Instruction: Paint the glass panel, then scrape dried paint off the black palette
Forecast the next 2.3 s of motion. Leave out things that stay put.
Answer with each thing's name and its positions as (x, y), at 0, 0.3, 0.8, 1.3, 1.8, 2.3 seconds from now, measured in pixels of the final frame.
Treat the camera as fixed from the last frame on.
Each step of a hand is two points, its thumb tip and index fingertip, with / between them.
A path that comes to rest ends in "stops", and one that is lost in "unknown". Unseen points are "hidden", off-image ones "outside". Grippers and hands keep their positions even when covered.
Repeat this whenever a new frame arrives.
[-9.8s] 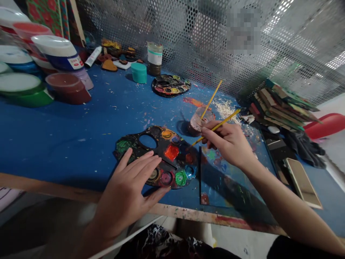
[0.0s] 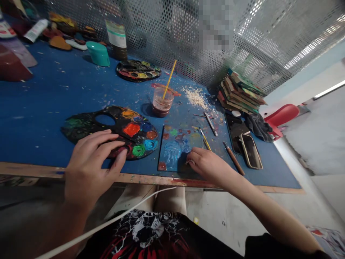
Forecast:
small paint-stained white rag: hidden hidden (234, 169) (185, 178) (177, 182) (167, 196)
left hand: (124, 149)/(123, 145) (124, 150)/(123, 145) (122, 153)/(125, 150) (174, 185)/(179, 178) (164, 178)/(172, 183) (163, 193)/(164, 197)
right hand: (190, 161)/(189, 164) (189, 160)/(188, 163) (220, 160)/(221, 165) (188, 174)/(185, 177) (172, 177)/(173, 178) (165, 191)/(165, 192)

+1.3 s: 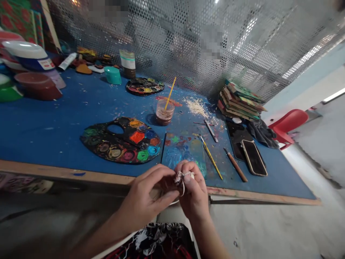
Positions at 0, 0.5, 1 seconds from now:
small paint-stained white rag: (182, 178) (175, 181) (167, 195)
left hand: (174, 187)/(179, 180) (165, 180)/(171, 183) (164, 194)/(165, 196)
right hand: (185, 175)/(184, 178) (173, 179)/(173, 180) (166, 192)/(165, 192)

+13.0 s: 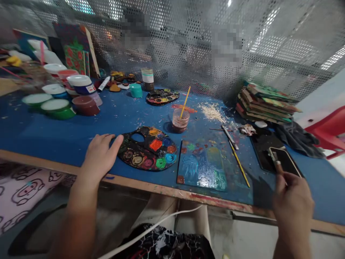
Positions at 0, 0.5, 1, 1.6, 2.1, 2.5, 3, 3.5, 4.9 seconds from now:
black palette with bright paint wells: (144, 149) (148, 154) (146, 162) (145, 171) (154, 166) (165, 158) stops
wooden-handled scraping chisel: (278, 167) (208, 180) (167, 200) (191, 211) (198, 196) (194, 184) (192, 180) (193, 177) (191, 170)
painted square glass panel: (202, 165) (202, 165) (207, 167) (210, 168) (213, 167) (216, 161) stops
right hand: (274, 176)/(272, 172) (199, 184)/(197, 184) (162, 208)/(155, 211) (184, 213)/(172, 213) (198, 210)/(196, 194) (200, 198)/(194, 181) (199, 192)/(194, 179) (198, 189)/(193, 177) (198, 179)/(190, 169)

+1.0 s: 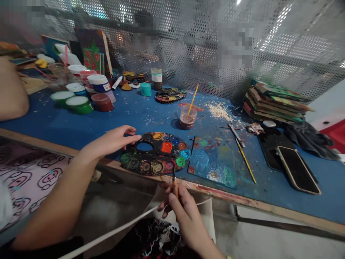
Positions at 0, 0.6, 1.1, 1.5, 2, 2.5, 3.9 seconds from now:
black palette with bright paint wells: (155, 154) (155, 161) (163, 157) (173, 151) stops
wooden-handled scraping chisel: (175, 187) (197, 198) (203, 186) (200, 175) (199, 172) (200, 169) (197, 162)
painted square glass panel: (212, 161) (216, 162) (218, 160) (222, 156) stops
left hand: (140, 136)/(137, 132) (143, 153)/(138, 151) (163, 179)/(161, 163) (183, 169)/(179, 159) (187, 170)/(182, 158) stops
right hand: (170, 194)/(164, 197) (191, 199)/(179, 199) (204, 199)/(202, 184) (206, 187)/(200, 172) (205, 182)/(200, 171) (205, 179)/(199, 169) (204, 171)/(196, 162)

